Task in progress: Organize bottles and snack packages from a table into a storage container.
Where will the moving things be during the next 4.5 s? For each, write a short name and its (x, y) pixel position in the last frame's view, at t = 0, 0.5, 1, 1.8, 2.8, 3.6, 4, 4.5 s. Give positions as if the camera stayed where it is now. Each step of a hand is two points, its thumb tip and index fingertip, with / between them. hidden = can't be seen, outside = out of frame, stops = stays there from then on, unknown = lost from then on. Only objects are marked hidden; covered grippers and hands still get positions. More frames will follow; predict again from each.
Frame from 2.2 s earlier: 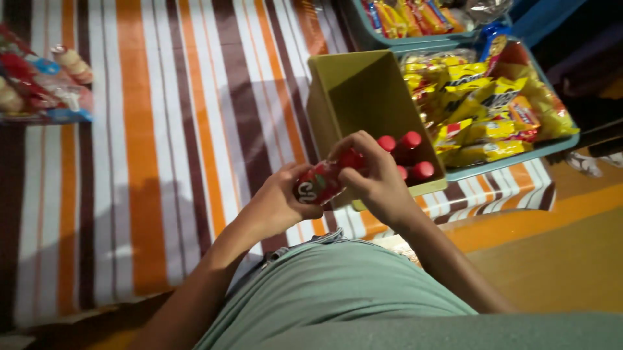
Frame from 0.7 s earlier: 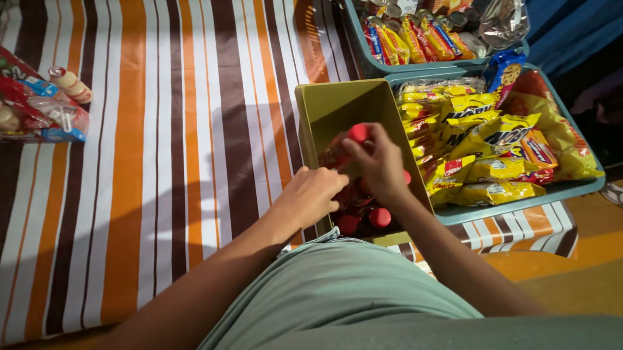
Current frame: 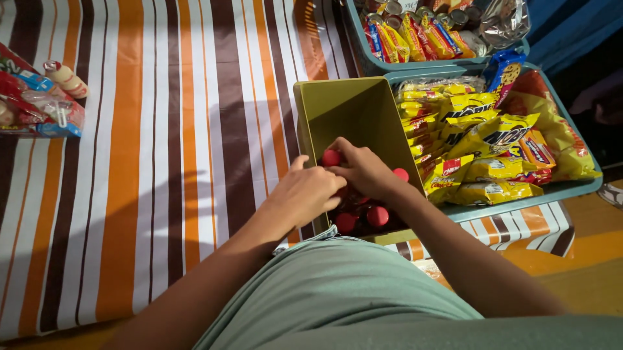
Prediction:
left hand: (335, 201)/(335, 193) (329, 164)/(333, 149) (330, 159)/(337, 162) (320, 164)/(336, 162) (349, 180)/(360, 177) (284, 187)/(287, 174) (211, 202)/(214, 191) (79, 197)/(91, 184)
right hand: (329, 168)/(332, 154) (333, 172)/(335, 153) (355, 198)/(347, 176) (364, 196)/(344, 167) (389, 188)/(370, 182) (332, 179)/(322, 164) (249, 196)/(238, 189) (128, 186)/(123, 178)

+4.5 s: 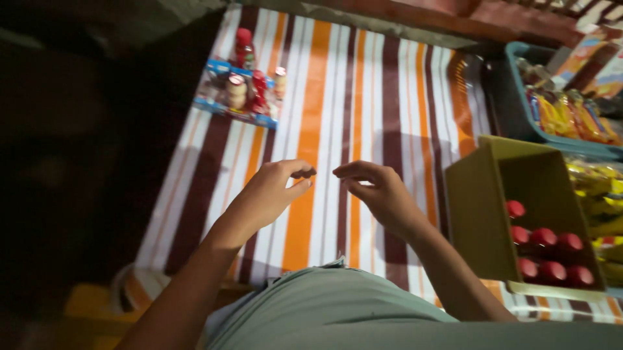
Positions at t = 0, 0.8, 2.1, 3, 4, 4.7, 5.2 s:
red C2 drink bottle: (513, 210) (513, 210) (513, 210) (513, 210) (513, 210) (498, 201) hidden
red C2 drink bottle: (243, 51) (243, 51) (222, 56) (347, 199) (487, 243) (599, 218) (523, 210)
left hand: (311, 182)/(311, 172) (202, 132)/(207, 119) (195, 119)/(197, 111) (334, 215)/(339, 185) (515, 272)/(498, 240) (528, 206)/(527, 192) (498, 222)/(496, 210)
right hand: (346, 183)/(337, 174) (233, 107)/(227, 90) (219, 75)/(205, 62) (338, 203)/(349, 184) (538, 237)/(521, 215) outside (530, 206)/(540, 198)

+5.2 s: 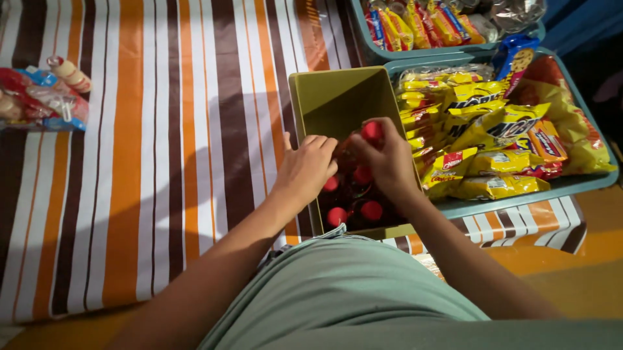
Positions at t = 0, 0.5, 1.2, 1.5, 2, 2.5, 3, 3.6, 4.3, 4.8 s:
red C2 drink bottle: hidden hidden hidden hidden hidden (326, 141) (326, 159) stops
red C2 drink bottle: (361, 142) (351, 149) (343, 154) (347, 152) (349, 147) (351, 142) (355, 156) stops
left hand: (335, 162)/(331, 150) (327, 166)/(328, 154) (311, 159)/(323, 156) (317, 158)/(328, 151) (326, 161)/(327, 151) (335, 166)/(333, 153) (303, 154)/(297, 138) (216, 177)/(214, 165) (59, 215)/(74, 201) (46, 171)/(37, 149)
right hand: (355, 137)/(368, 125) (341, 152)/(359, 145) (344, 168)/(337, 148) (344, 162)/(337, 143) (347, 149)/(346, 136) (349, 149)/(347, 129) (351, 127)/(344, 113) (257, 156)/(250, 148) (108, 187)/(106, 176) (56, 176)/(58, 166)

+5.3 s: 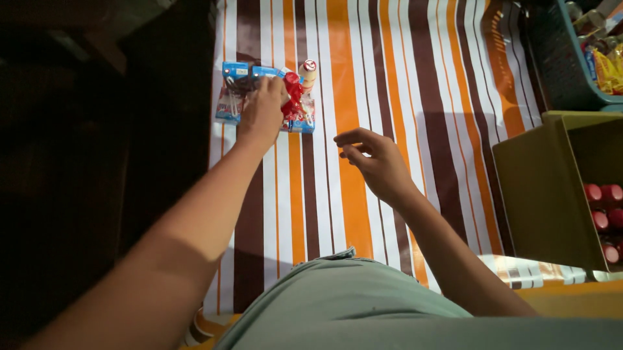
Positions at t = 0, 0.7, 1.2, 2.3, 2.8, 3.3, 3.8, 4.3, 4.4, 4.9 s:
small cream yogurt drink bottles: (272, 93) (317, 164) (451, 220) outside hidden hidden hidden outside hidden hidden
left hand: (278, 102)/(280, 94) (334, 172)/(322, 154) (468, 218)/(446, 203) outside (603, 193)/(612, 177) (618, 195)/(615, 178) (613, 194)/(607, 182) outside outside/(622, 163) (563, 200)/(545, 187)
right hand: (344, 148)/(336, 141) (344, 190)/(341, 160) (445, 231)/(434, 205) outside (603, 196)/(592, 172) (569, 195)/(553, 181) (573, 195)/(554, 182) outside outside (572, 183)/(547, 177)

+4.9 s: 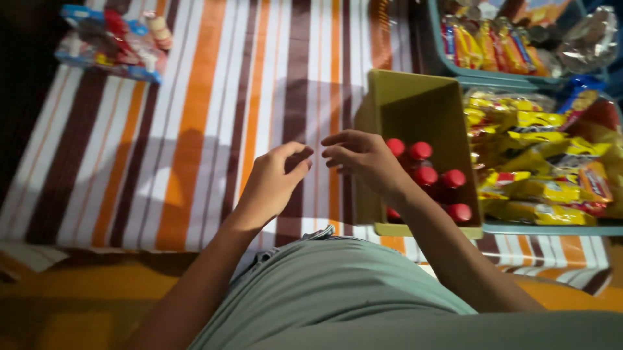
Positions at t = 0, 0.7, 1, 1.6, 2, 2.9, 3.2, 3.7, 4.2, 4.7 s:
red and clear plastic-wrapped pack: (120, 35) (120, 35) (120, 35) (97, 51) (85, 59) (135, 151) (189, 166) (309, 174) (442, 190) (452, 176)
left hand: (310, 161)/(309, 151) (190, 158)/(198, 148) (158, 154)/(168, 144) (127, 86)/(133, 59) (116, 88)/(122, 74) (176, 156)/(177, 147) (221, 161)/(224, 158) (316, 176)/(305, 150) (431, 176)/(416, 150) (430, 158)/(430, 142)
right hand: (331, 148)/(324, 145) (224, 147)/(225, 144) (179, 139)/(184, 139) (128, 115)/(137, 115) (108, 112)/(117, 113) (157, 174)/(171, 145) (211, 172)/(219, 161) (328, 168)/(326, 171) (445, 183)/(437, 167) (458, 167)/(447, 161)

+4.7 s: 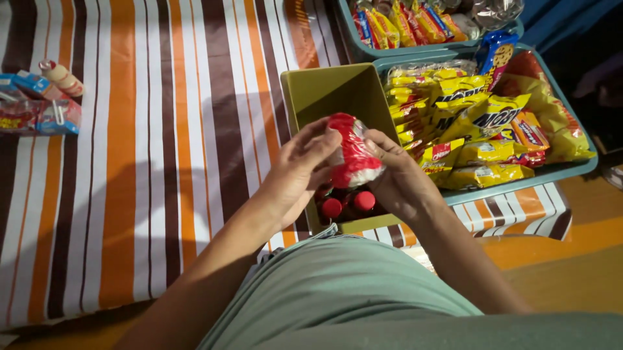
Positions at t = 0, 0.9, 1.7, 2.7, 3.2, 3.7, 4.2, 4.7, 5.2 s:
red and clear plastic-wrapped pack: (350, 151) (371, 126) hidden hidden hidden hidden hidden hidden hidden
left hand: (330, 136)/(338, 121) (366, 136)/(362, 96) (343, 156)/(356, 142) (347, 155)/(357, 144) (333, 154)/(353, 136) (329, 141)/(332, 123) (255, 171)/(257, 157) (144, 195)/(152, 181) (58, 221)/(73, 205)
right hand: (371, 140)/(360, 136) (382, 137)/(377, 115) (361, 149)/(345, 139) (354, 153)/(350, 149) (356, 149)/(351, 146) (355, 151)/(347, 134) (286, 167)/(277, 158) (200, 179)/(194, 170) (112, 197)/(115, 188)

